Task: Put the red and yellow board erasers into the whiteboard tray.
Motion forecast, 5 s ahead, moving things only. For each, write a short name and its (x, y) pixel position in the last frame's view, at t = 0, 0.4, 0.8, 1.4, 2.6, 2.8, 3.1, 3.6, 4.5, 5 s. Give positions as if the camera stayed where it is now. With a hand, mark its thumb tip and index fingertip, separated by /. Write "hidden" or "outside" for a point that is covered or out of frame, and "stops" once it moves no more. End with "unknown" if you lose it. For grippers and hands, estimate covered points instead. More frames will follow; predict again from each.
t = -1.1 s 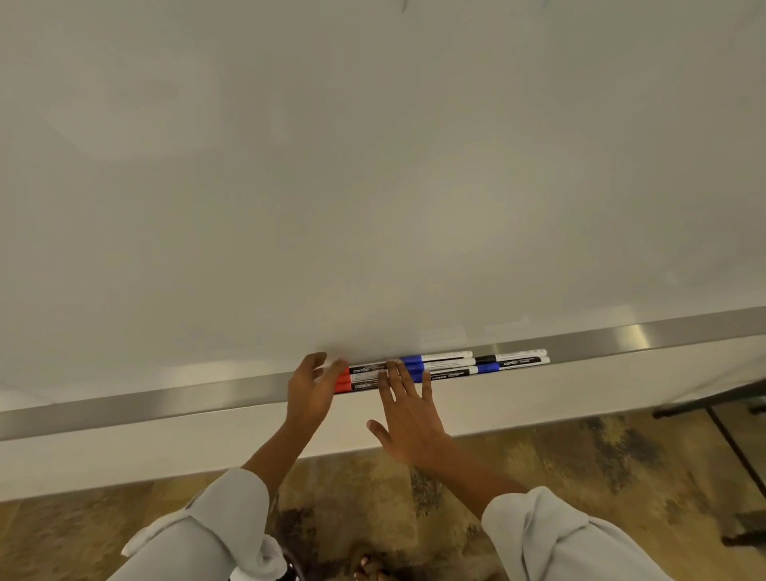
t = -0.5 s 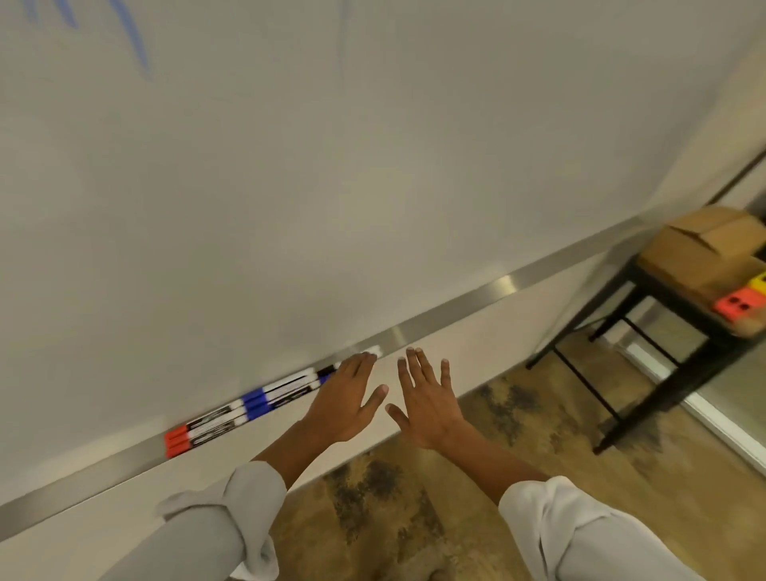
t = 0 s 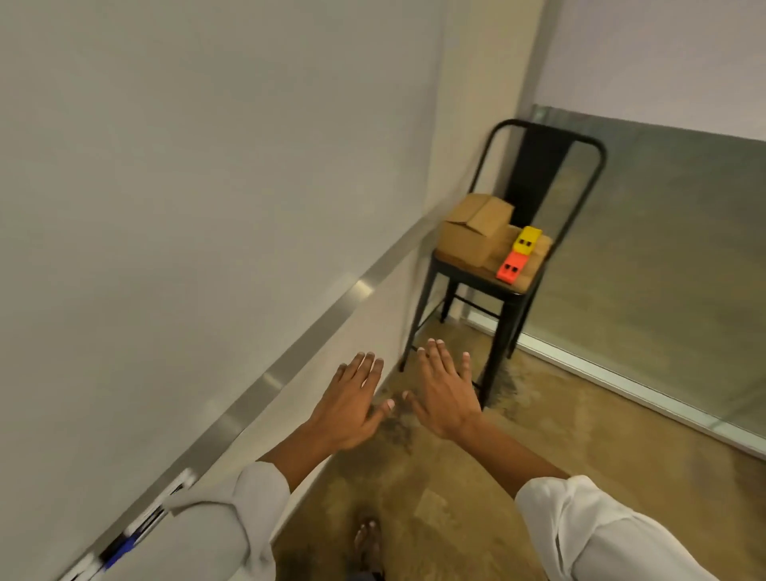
red board eraser: (512, 267) (512, 267) (512, 267) (517, 257) (476, 284) (445, 317) (387, 373) (286, 462) outside outside
yellow board eraser: (527, 241) (527, 241) (527, 241) (523, 240) (495, 261) (467, 275) (409, 303) (301, 366) (226, 426) (220, 431)
left hand: (391, 397)/(380, 357) (457, 300)/(452, 273) (482, 271)/(481, 250) (521, 265)/(513, 250) (482, 295)/(473, 273) (457, 325)/(445, 295) (396, 383)/(384, 344) (310, 472)/(276, 436) outside/(65, 564) outside
right hand: (405, 389)/(421, 346) (471, 305)/(493, 278) (499, 272)/(521, 248) (531, 257)/(524, 233) (508, 256)/(496, 247) (485, 270)/(472, 261) (432, 298)/(417, 292) (324, 352)/(297, 349) (241, 428)/(211, 415) (227, 440)/(206, 427)

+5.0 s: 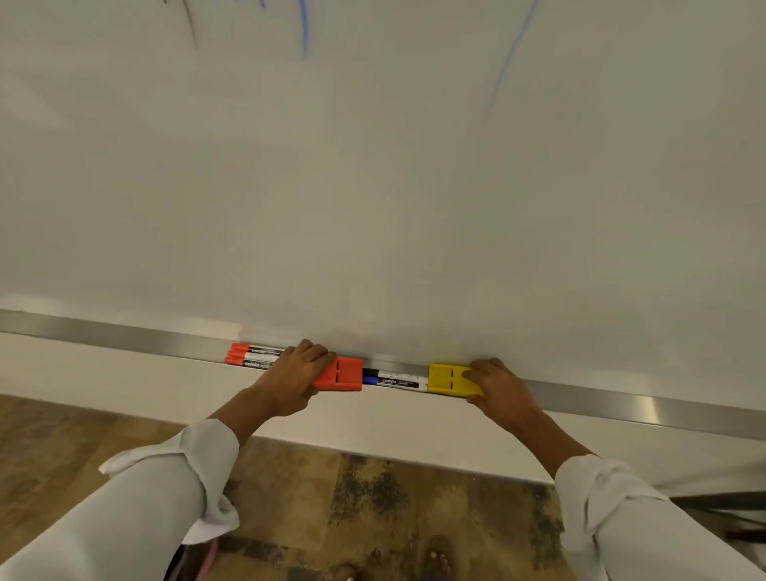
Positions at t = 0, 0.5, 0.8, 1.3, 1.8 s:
red board eraser: (326, 373) (313, 369) (281, 371) (176, 346) (191, 344)
left hand: (314, 390)/(333, 354) (302, 383)/(321, 352) (269, 382)/(291, 350) (154, 360)/(186, 332) (163, 358)/(195, 338)
right hand: (467, 395)/(463, 371) (459, 410)/(460, 385) (403, 390)/(405, 366) (339, 374)/(347, 351) (338, 388)/(347, 365)

